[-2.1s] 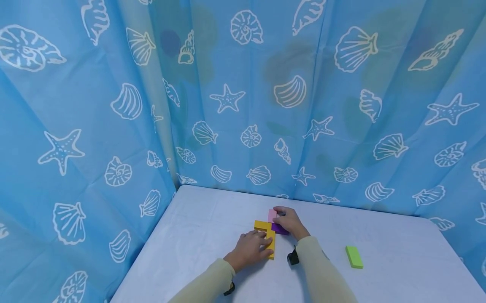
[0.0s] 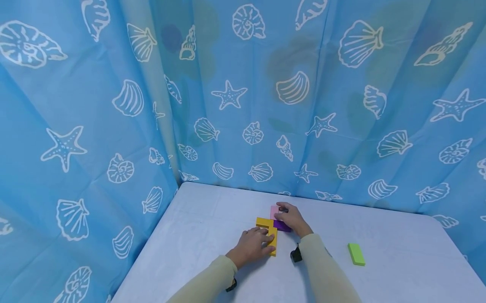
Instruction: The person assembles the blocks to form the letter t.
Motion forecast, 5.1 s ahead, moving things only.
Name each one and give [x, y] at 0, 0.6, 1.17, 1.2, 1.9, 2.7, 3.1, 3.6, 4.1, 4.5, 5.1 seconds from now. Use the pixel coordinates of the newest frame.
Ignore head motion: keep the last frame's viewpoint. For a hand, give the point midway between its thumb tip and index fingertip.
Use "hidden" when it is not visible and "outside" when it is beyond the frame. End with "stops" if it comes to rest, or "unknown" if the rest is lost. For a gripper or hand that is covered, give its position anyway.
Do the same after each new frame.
right hand: [278, 207] [283, 209] [298, 211] [299, 211] [329, 221] [344, 232] [344, 236] [334, 245] [328, 254] [326, 257] [322, 260]

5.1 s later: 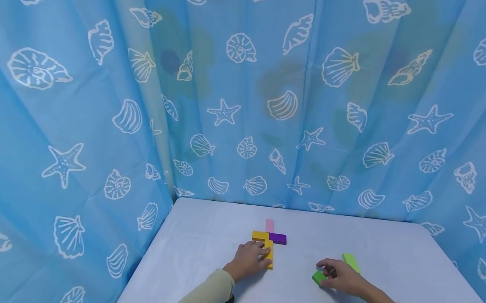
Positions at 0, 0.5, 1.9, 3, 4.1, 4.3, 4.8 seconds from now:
small dark green square block: [319, 277] [319, 277] [319, 277] [313, 280] [292, 279] [289, 278] [283, 277]
right hand: [318, 270] [317, 271] [316, 270] [311, 273] [295, 273] [291, 272] [286, 272]

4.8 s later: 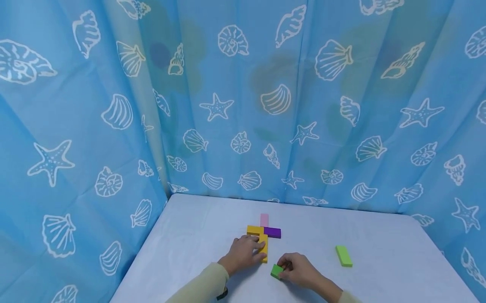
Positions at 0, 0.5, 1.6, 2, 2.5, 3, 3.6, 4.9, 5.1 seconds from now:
small dark green square block: [277, 271] [271, 271] [266, 268] stops
right hand: [280, 266] [274, 265] [270, 262] [270, 263] [270, 263] [270, 261] [281, 258] [324, 249] [330, 248]

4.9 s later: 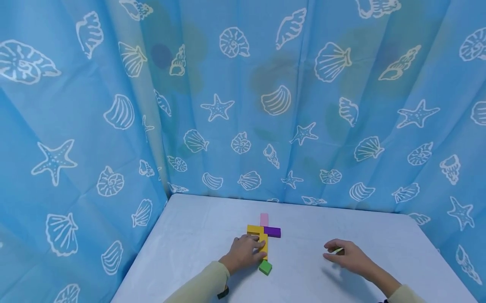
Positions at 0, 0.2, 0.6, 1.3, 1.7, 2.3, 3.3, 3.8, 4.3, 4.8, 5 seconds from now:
lime green rectangular block: [339, 251] [339, 251] [339, 251] [339, 251] [339, 251] [342, 254] [333, 257] [322, 258] [306, 260] [295, 263] [291, 265]
right hand: [324, 248] [329, 247] [338, 243] [351, 244] [347, 243] [337, 244] [332, 253] [321, 255] [308, 256] [298, 257] [294, 258]

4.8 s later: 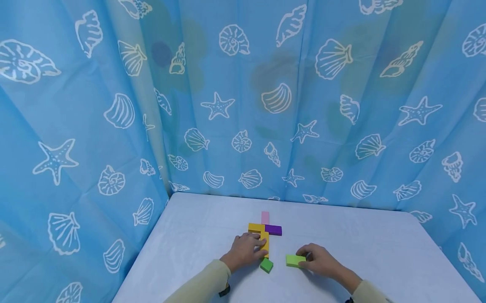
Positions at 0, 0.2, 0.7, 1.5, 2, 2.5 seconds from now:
lime green rectangular block: [296, 261] [292, 263] [287, 265] stops
right hand: [299, 255] [295, 256] [289, 259] stops

